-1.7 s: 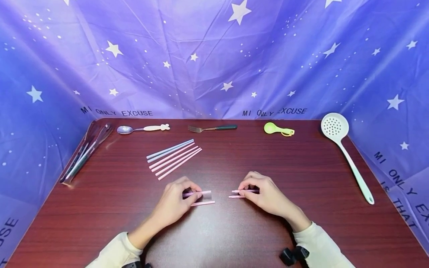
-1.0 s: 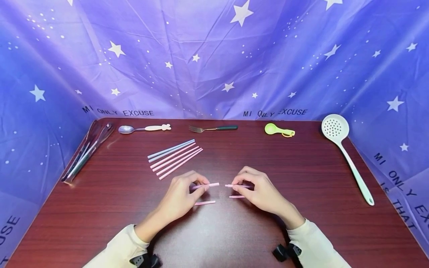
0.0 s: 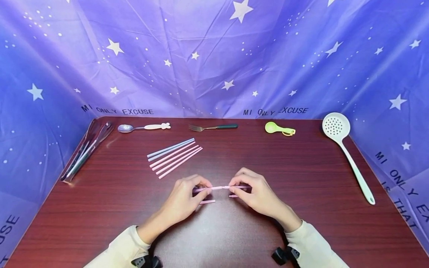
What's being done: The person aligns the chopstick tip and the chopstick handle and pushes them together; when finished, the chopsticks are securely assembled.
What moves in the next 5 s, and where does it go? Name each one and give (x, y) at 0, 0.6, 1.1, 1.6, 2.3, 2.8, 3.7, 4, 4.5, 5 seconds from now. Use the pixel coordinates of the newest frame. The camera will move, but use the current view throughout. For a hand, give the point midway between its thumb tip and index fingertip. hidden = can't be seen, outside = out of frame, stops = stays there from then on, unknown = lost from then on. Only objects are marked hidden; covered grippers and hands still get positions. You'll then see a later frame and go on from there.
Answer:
pink chopstick handle: (207, 189) (210, 189) (209, 190) (210, 190) (210, 191) (207, 190) (185, 180) (179, 173) (177, 174) (175, 172)
pink chopstick tip: (236, 187) (237, 188) (236, 188) (237, 188) (237, 189) (236, 190) (215, 178) (203, 166) (200, 161) (197, 159)
left hand: (214, 190) (216, 191) (215, 193) (215, 192) (215, 194) (212, 193) (175, 182) (168, 178) (167, 181) (166, 182)
right hand: (233, 190) (232, 192) (231, 193) (231, 193) (230, 193) (229, 194) (240, 183) (242, 185) (240, 197) (240, 198)

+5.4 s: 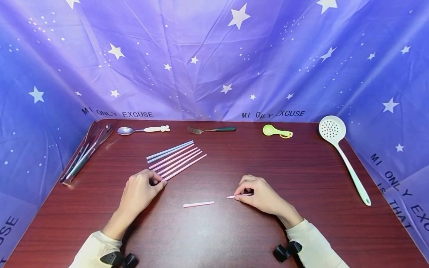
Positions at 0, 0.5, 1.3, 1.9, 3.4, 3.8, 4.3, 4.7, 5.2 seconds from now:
pink chopstick handle: (198, 204) (198, 204) (199, 204) (198, 203) (205, 191) stops
pink chopstick tip: (241, 196) (241, 196) (239, 196) (238, 196) (236, 188) (235, 188) stops
left hand: (165, 183) (167, 183) (207, 206) (207, 205) (213, 195) stops
right hand: (238, 199) (238, 199) (237, 199) (237, 199) (233, 193) (233, 193) stops

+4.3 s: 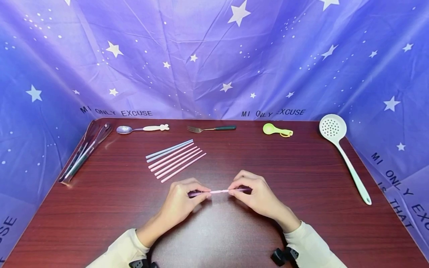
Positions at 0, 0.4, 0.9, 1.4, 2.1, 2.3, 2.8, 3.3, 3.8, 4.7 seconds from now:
pink chopstick handle: (204, 193) (204, 193) (204, 193) (205, 192) (206, 196) (204, 194) (205, 199) (205, 199) (204, 205) (202, 198)
pink chopstick tip: (235, 190) (235, 190) (234, 191) (234, 191) (234, 195) (235, 194) (237, 197) (236, 198) (235, 206) (233, 196)
left hand: (213, 195) (214, 195) (214, 196) (214, 195) (215, 198) (215, 199) (217, 203) (215, 205) (215, 211) (213, 203)
right hand: (232, 193) (231, 193) (230, 194) (229, 195) (229, 200) (229, 199) (232, 202) (232, 204) (232, 211) (231, 202)

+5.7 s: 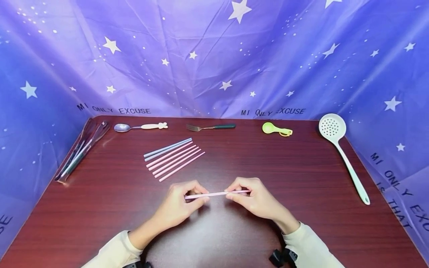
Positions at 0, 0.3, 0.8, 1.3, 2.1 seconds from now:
pink chopstick handle: (201, 196) (200, 192) (193, 193) (179, 182) (174, 176)
pink chopstick tip: (234, 192) (235, 190) (225, 187) (206, 170) (196, 161)
left hand: (210, 200) (196, 197) (183, 198) (171, 189) (166, 187)
right hand: (230, 198) (233, 194) (232, 189) (218, 167) (207, 155)

